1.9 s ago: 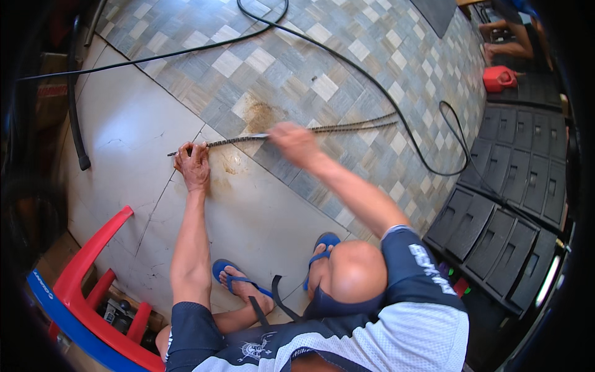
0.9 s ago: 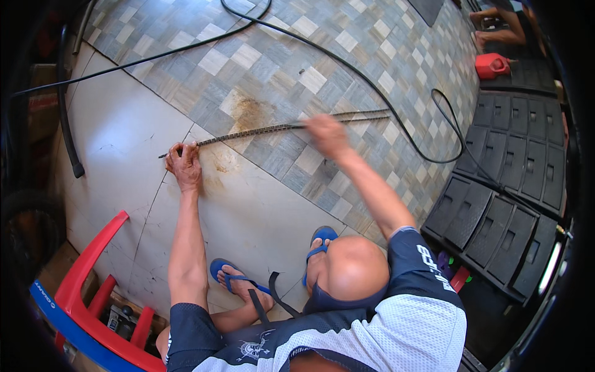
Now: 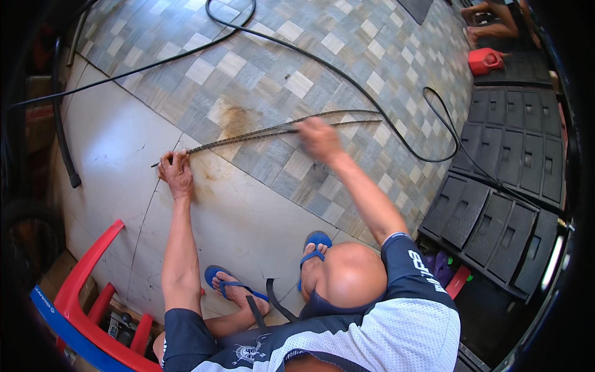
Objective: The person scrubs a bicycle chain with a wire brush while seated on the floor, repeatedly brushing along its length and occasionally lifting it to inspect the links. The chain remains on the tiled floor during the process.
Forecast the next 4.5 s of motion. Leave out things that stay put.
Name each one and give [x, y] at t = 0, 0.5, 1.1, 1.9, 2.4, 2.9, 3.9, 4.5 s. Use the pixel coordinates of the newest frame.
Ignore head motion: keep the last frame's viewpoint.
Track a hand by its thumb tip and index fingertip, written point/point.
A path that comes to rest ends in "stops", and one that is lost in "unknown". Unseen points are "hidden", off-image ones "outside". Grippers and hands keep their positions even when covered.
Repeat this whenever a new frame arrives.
bicycle chain: [264, 132] [258, 133] [264, 132] [263, 130] [260, 134] [256, 135] [255, 149] [269, 148]
wire brush with metal handle: [294, 131] [250, 130] [333, 114] [317, 86] stops
left hand: [186, 157]/[184, 152] [186, 157]/[185, 153] [184, 157]/[182, 153] [185, 161]/[178, 146] [175, 165]/[172, 156] [160, 170]/[159, 165] [153, 164]/[154, 160] [174, 164]/[172, 155]
right hand: [311, 131]/[308, 125] [277, 127]/[273, 124] [338, 117]/[336, 113] [336, 110]/[332, 102] [354, 130]/[356, 123] [358, 127]/[358, 126] [359, 138]/[362, 140] [365, 132]/[369, 131]

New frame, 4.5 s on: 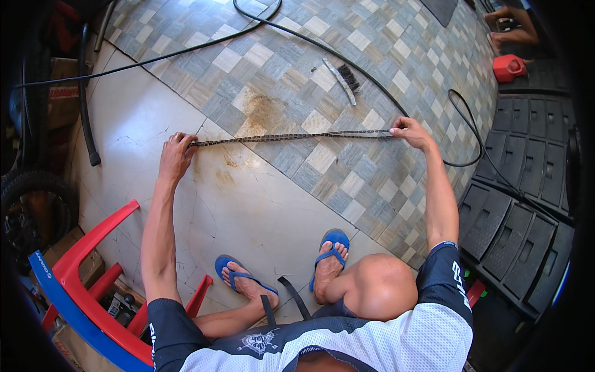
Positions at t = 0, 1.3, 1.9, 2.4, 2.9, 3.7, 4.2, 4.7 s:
bicycle chain: [292, 137] [288, 128] [291, 128] [297, 130] [294, 130] [280, 132] stops
wire brush with metal handle: [343, 80] [343, 80] [343, 80] [343, 80] [343, 80] [343, 78] [353, 78] [319, 115]
left hand: [195, 149]/[194, 141] [189, 153]/[188, 143] [170, 156]/[170, 152] [173, 158]/[174, 149] [174, 159]/[174, 155] [249, 163]/[241, 163] [253, 162]/[252, 156] [292, 152]/[296, 143]
right hand: [390, 130]/[394, 130] [394, 131]/[398, 127] [400, 135]/[400, 130] [405, 144]/[402, 132] [398, 144]/[400, 137] [352, 98]/[359, 103] [362, 96]/[367, 98] [343, 90]/[344, 88]

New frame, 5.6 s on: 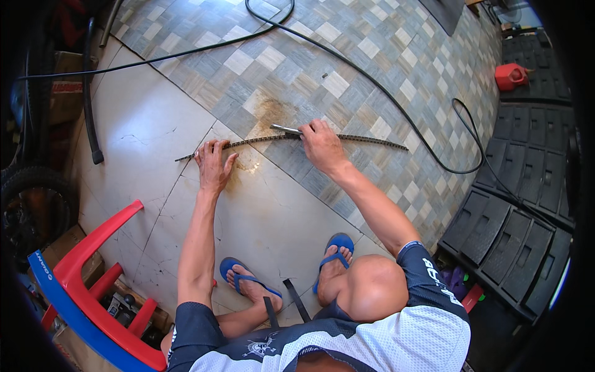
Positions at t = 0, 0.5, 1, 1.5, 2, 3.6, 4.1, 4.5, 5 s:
bicycle chain: [290, 137] [298, 138] [288, 143] [292, 142] [291, 141] [281, 145] [283, 141] stops
wire brush with metal handle: [290, 132] [252, 144] [266, 143] [293, 134] [323, 127] [357, 137] [357, 140] [409, 143] [385, 134]
left hand: [235, 154]/[227, 142] [231, 154]/[226, 151] [231, 154]/[225, 152] [231, 154]/[225, 152] [231, 153]/[225, 152] [207, 162]/[201, 160] stops
right hand: [304, 137]/[303, 129] [277, 142]/[273, 139] [304, 141]/[299, 138] [316, 140]/[310, 135] [329, 130]/[327, 127] [375, 143]/[370, 140] [370, 144]/[366, 140] [411, 146]/[408, 143] [394, 143]/[392, 139]

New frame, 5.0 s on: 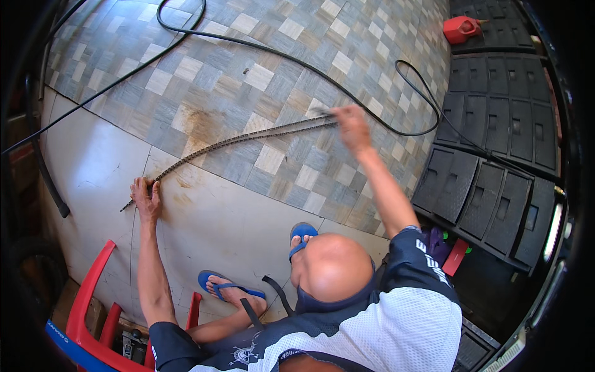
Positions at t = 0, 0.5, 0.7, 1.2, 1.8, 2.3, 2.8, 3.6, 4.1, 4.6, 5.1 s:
bicycle chain: [224, 143] [223, 144] [221, 148] [219, 146] [221, 149] [220, 148] [218, 150] [215, 145] [213, 149] stops
wire brush with metal handle: [325, 113] [294, 128] [308, 127] [287, 131] [335, 118] [320, 117] [313, 121] [301, 99] [283, 122] [244, 134] [220, 146]
right hand: [336, 120]/[333, 117] [309, 128]/[303, 124] [319, 130]/[312, 125] [302, 132]/[295, 130] [340, 118]/[333, 112] [322, 119]/[317, 114] [320, 123]/[312, 117] [310, 110]/[307, 98] [289, 122]/[285, 118] [252, 136]/[247, 131] [238, 142]/[230, 139]

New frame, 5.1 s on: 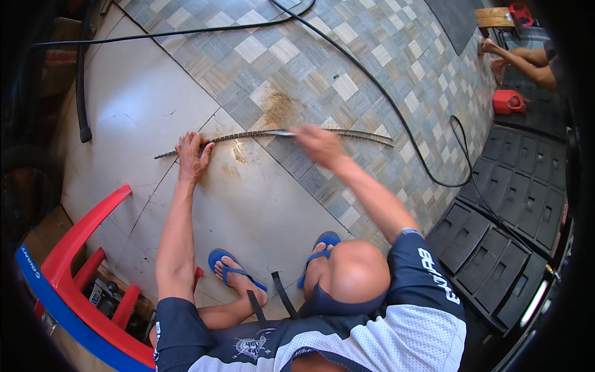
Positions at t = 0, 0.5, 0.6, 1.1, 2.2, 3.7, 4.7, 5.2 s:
bicycle chain: [272, 132] [274, 130] [275, 130] [275, 128] [274, 125] [427, 106] [272, 129] [267, 132]
wire brush with metal handle: [284, 134] [271, 135] [350, 134] [323, 131] [346, 185] [314, 175] stops
left hand: [212, 145]/[205, 143] [212, 144]/[204, 142] [212, 144]/[205, 142] [210, 144]/[202, 142] [174, 157]/[168, 138] [299, 138]/[300, 123] [167, 154]/[164, 151] [148, 161]/[144, 151]
right hand: [305, 137]/[298, 131] [303, 139]/[292, 130] [364, 143]/[354, 130] [339, 140]/[330, 131] [358, 193]/[347, 183] unknown

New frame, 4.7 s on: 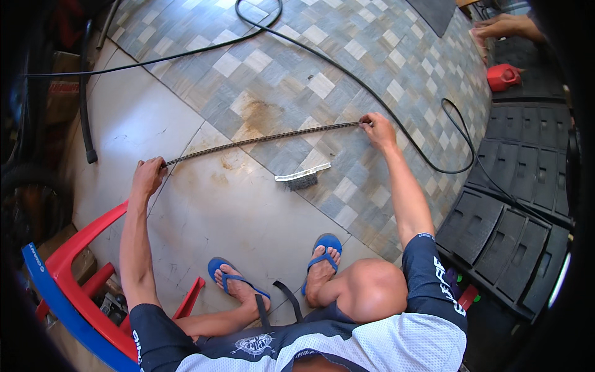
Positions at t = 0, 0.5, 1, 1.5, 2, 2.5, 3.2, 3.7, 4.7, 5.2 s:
wire brush with metal handle: [302, 176] [302, 176] [306, 176] [304, 178] [305, 185] [297, 186] [306, 216] [312, 212] hidden hidden
left hand: [165, 170]/[162, 168] [149, 177]/[145, 169] [179, 168]/[175, 169] [267, 181]/[265, 173] [286, 192]/[284, 182] [291, 189]/[290, 179] [288, 185]/[283, 183] [290, 188]/[292, 188] [288, 206]/[288, 202] [288, 208]/[285, 205]
right hand: [363, 125]/[363, 122] [377, 118]/[378, 108] [334, 166]/[330, 158] [327, 174]/[325, 164] [332, 180]/[329, 174] [305, 186]/[303, 176] [312, 215]/[322, 201] [305, 193]/[297, 178] [297, 196]/[296, 194] [292, 201]/[295, 196]

